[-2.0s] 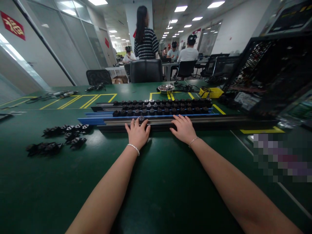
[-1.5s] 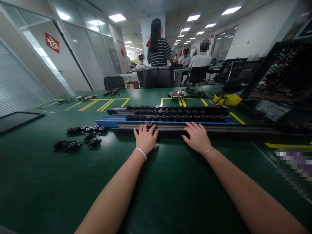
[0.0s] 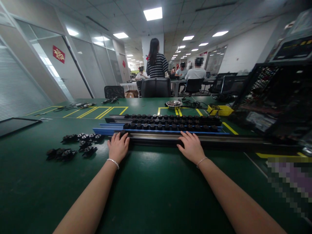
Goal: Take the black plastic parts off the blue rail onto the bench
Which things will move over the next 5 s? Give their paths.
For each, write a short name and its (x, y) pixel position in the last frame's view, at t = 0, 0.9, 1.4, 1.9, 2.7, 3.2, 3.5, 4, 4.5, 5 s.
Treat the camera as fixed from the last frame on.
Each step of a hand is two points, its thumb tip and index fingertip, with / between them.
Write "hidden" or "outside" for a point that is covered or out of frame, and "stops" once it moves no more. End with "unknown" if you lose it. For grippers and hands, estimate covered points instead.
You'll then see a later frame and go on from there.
black plastic roller part: (122, 134) (119, 133) (116, 132) (112, 132) (100, 138) (94, 147) (91, 148) (84, 149) stops
left hand: (129, 139)/(127, 133) (124, 137)/(122, 133) (121, 135)/(121, 132) (116, 134)/(117, 132) (105, 141)/(106, 137) (98, 153)/(99, 147) unknown

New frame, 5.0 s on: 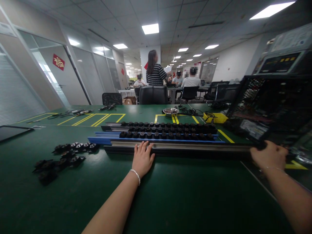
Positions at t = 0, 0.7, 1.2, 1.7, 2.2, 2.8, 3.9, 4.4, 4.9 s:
black plastic roller part: (262, 145) (258, 146) (251, 146) (244, 146) (237, 146) (231, 146) (219, 146) (216, 146) (213, 146)
right hand: (253, 146)/(265, 142) (250, 146)/(256, 143) (243, 146)/(250, 143) (237, 145)/(244, 143) (230, 145)/(238, 142) (225, 146)/(232, 142) (215, 146)/(219, 144) (212, 147)/(215, 143) (209, 146)/(213, 143)

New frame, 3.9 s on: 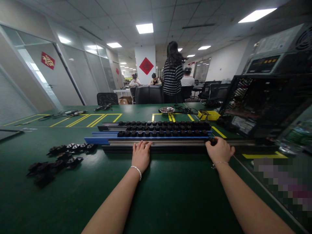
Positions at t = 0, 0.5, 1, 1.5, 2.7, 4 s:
black plastic roller part: (214, 141) (211, 141) (208, 141) (207, 141) (208, 142) (200, 142)
right hand: (209, 142)/(213, 139) (207, 142)/(210, 139) (204, 142)/(207, 139) (202, 141)/(205, 139) (204, 142)/(207, 139) (196, 142)/(197, 139)

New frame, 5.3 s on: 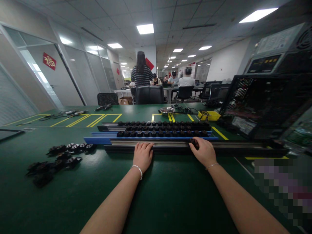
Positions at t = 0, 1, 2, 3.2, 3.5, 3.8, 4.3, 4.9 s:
black plastic roller part: (194, 142) (187, 143) (179, 144) (173, 143) (171, 143) (170, 143) (168, 143) (166, 143)
left hand: (152, 150)/(154, 144) (153, 153)/(154, 143) (152, 153)/(154, 143) (152, 153)/(154, 143) (153, 153)/(154, 143) (153, 153)/(154, 143) (153, 154)/(155, 140) (156, 158)/(161, 143)
right hand: (191, 144)/(192, 139) (187, 146)/(187, 141) (184, 148)/(182, 143) (180, 152)/(175, 142) (179, 152)/(174, 142) (177, 153)/(173, 142) (175, 154)/(171, 142) (175, 155)/(170, 142)

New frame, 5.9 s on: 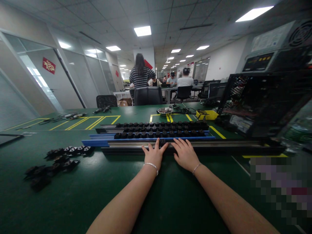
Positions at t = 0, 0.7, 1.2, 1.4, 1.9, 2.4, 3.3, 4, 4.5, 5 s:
black plastic roller part: (162, 142) (158, 143) (156, 142) (155, 142) (154, 142) (152, 143) (149, 142) (146, 143) (143, 143) (142, 142)
left hand: (160, 152)/(168, 143) (158, 154)/(163, 144) (156, 154)/(161, 144) (156, 154)/(160, 144) (155, 154)/(158, 144) (155, 155)/(157, 144) (153, 155)/(154, 142) (150, 155)/(150, 142) (148, 154)/(148, 142) (146, 154)/(146, 142)

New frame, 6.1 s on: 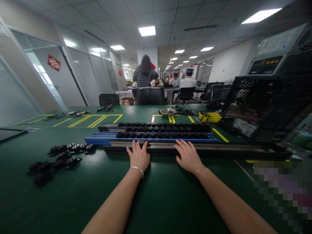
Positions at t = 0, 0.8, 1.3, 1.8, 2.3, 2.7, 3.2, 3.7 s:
black plastic roller part: (142, 142) (139, 142) (138, 142) (136, 142) (134, 142) (133, 142) (129, 142) (126, 142)
left hand: (146, 154)/(146, 142) (143, 152)/(143, 142) (140, 153)/(143, 141) (139, 152)/(140, 141) (140, 146)/(138, 140) (138, 145)/(137, 140) (134, 144)/(134, 140) (131, 144)/(131, 140)

